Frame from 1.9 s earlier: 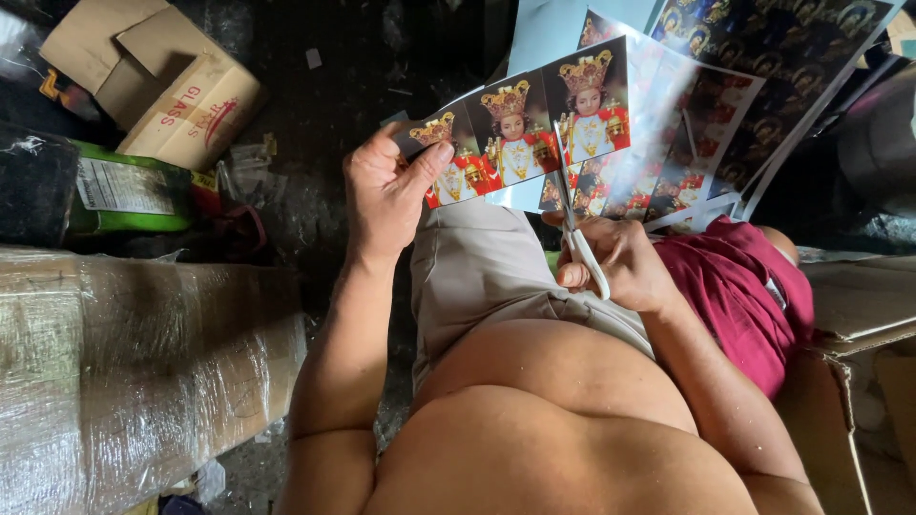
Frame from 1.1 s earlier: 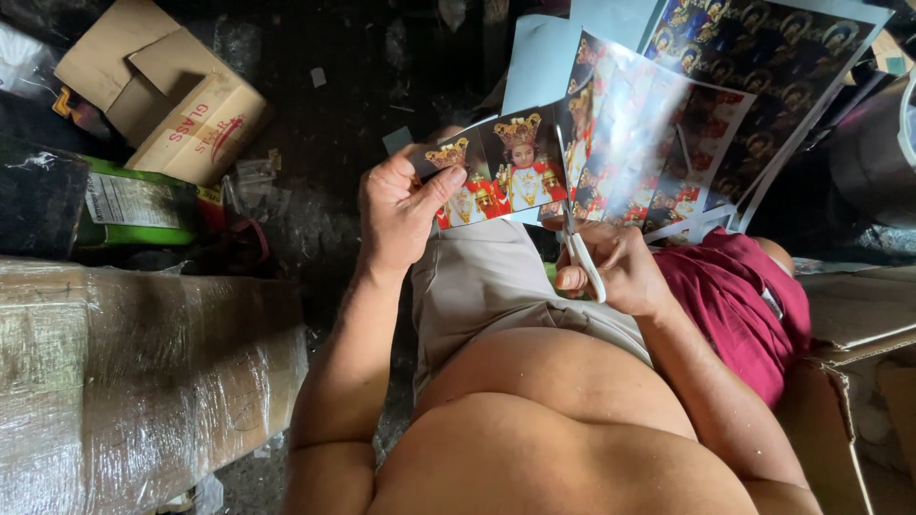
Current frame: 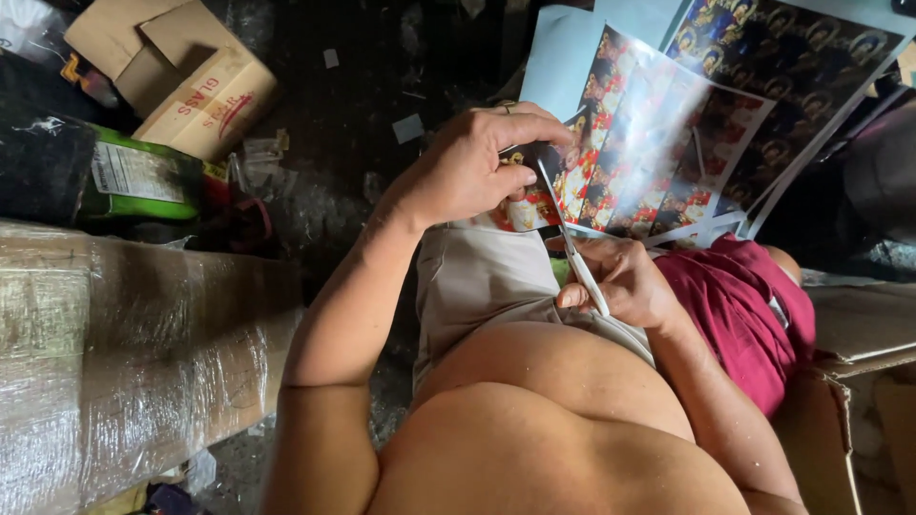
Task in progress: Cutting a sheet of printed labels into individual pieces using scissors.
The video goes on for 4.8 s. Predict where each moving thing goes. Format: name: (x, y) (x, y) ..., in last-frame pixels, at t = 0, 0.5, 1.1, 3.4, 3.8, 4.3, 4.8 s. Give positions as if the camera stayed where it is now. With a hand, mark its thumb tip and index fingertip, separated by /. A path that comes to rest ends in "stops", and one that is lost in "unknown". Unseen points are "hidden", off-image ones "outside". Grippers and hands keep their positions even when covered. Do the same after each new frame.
white-handled scissors: (568, 246) (566, 248) (591, 243) hidden (575, 129) (641, 116) (638, 149)
strip of red and gold printed labels: (524, 203) (506, 226) (493, 225) (469, 220) (470, 208) (525, 181) (524, 145)
single red and gold printed label: (575, 164) (584, 174) (542, 136) hidden hidden hidden hidden
left hand: (534, 176)/(576, 143) (537, 190)/(572, 159) (494, 198)/(518, 129) (463, 203)/(460, 139) (465, 189)/(454, 121) (464, 198)/(486, 179) (493, 166)/(494, 178)
right hand: (557, 304)/(561, 284) (554, 301)/(555, 265) (580, 291)/(576, 256) unknown

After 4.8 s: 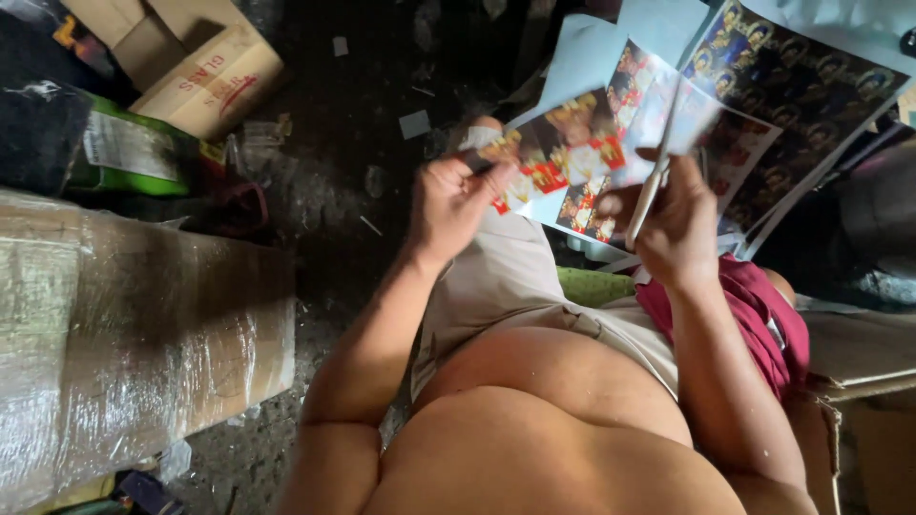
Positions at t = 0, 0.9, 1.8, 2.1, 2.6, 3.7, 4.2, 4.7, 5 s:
white-handled scissors: (660, 164) (561, 237) (568, 240) (568, 239) (557, 247) (555, 252) (581, 266) (626, 179) (671, 168)
strip of red and gold printed labels: (551, 152) (526, 144) (509, 165) (514, 176) (502, 190) (508, 233) (489, 218) (519, 269) (514, 265)
single red and gold printed label: hidden hidden hidden (562, 138) (541, 157) (568, 189) (525, 144) (558, 205) (589, 180)
left hand: (519, 170)/(517, 181) (508, 145)/(494, 174) (518, 153)/(505, 175) (522, 166)/(509, 182) (504, 174)/(514, 114) (518, 198)/(547, 167) (488, 183)/(504, 125) (518, 240)/(536, 189) (511, 232)/(528, 189)
right hand: (591, 205)/(628, 162) (545, 299)/(559, 289) (552, 298)/(558, 282) (554, 300)/(557, 277) (557, 303)/(540, 246) (546, 309)/(540, 267) (574, 313)/(563, 271) (572, 223)/(589, 185) (641, 194)/(649, 170)

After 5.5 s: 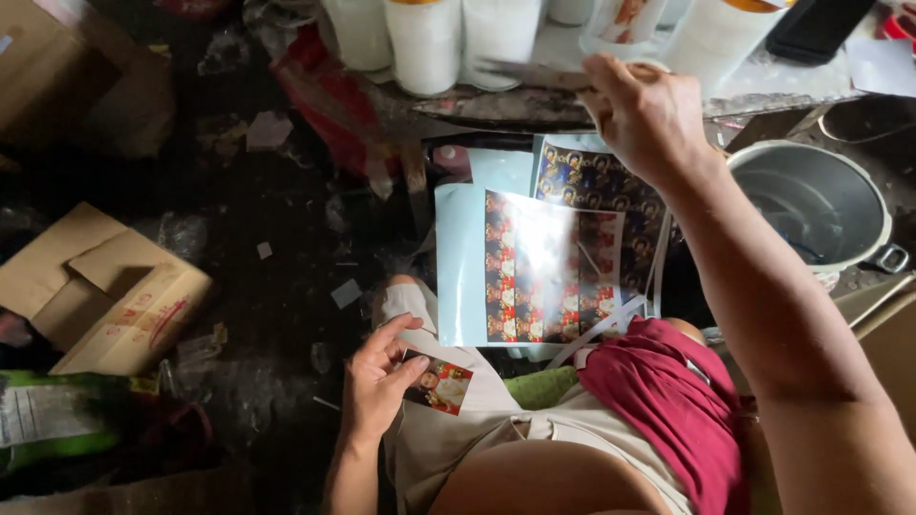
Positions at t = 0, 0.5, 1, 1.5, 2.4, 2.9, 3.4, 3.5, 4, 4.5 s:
white-handled scissors: (572, 79) (603, 43) (741, 118) (838, 137) (773, 74) hidden hidden hidden (785, 88) (785, 88)
strip of red and gold printed labels: (439, 383) (437, 384) (417, 380) (432, 372) (414, 363) (495, 340) (525, 302) (528, 299) (532, 296) (538, 303)
single red and gold printed label: (526, 177) (578, 24) hidden hidden hidden hidden hidden hidden hidden hidden
left hand: (423, 359)/(414, 318) (423, 360)/(413, 320) (403, 358)/(388, 320) (419, 349)/(404, 312) (393, 347)/(373, 314) (498, 318)/(495, 264) (623, 111)/(624, 75) (678, 8)/(682, 12) outside (473, 78)/(538, 14)
right hand: (594, 76)/(590, 68) (617, 60)/(593, 14) (697, 148)/(709, 99) (791, 192)/(850, 142) (786, 91)/(796, 69) (514, 341)/(506, 313) (541, 299)/(538, 302) (539, 300)/(538, 301) (544, 298)/(542, 296) (551, 295)/(550, 296)

